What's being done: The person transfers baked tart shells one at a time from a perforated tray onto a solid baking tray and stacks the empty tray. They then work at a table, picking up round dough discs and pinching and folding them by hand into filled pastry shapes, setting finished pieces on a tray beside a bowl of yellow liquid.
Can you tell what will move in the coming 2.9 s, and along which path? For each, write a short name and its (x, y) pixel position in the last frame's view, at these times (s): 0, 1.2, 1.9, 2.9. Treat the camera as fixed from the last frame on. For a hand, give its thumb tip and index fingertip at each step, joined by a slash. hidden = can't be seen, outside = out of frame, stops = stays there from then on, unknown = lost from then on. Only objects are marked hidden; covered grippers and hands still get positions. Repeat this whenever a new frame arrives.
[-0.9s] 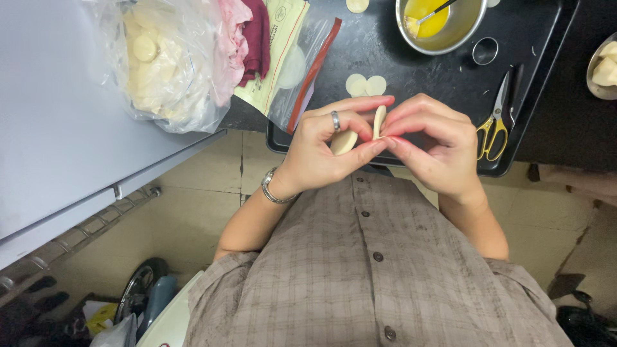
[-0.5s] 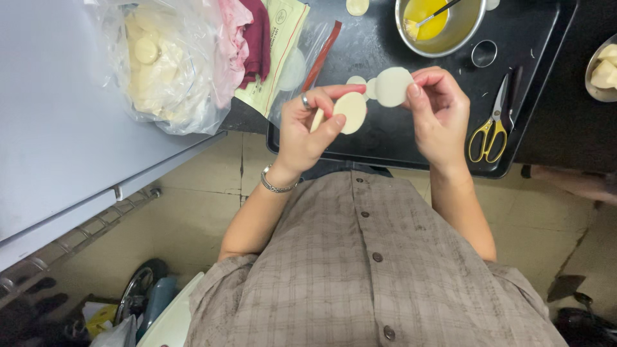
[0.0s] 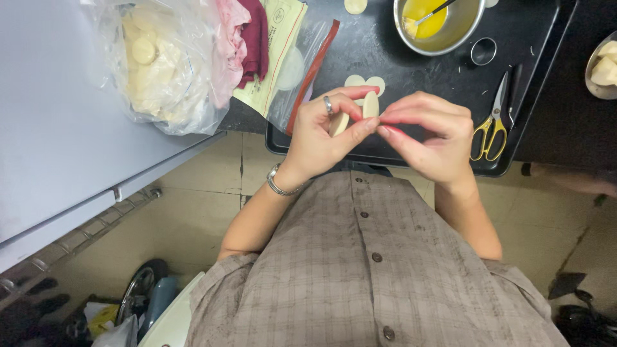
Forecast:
small stack of pale dough discs: (370, 106) (379, 125) (379, 128) (383, 133)
thick cream dough round: (338, 124) (349, 155) stops
left hand: (371, 125)/(360, 122) (374, 150)/(369, 143) (374, 152)/(370, 144) (378, 157)/(374, 148)
right hand: (383, 128)/(388, 117) (386, 147)/(388, 136) (387, 147)/(388, 136) (391, 151)/(389, 140)

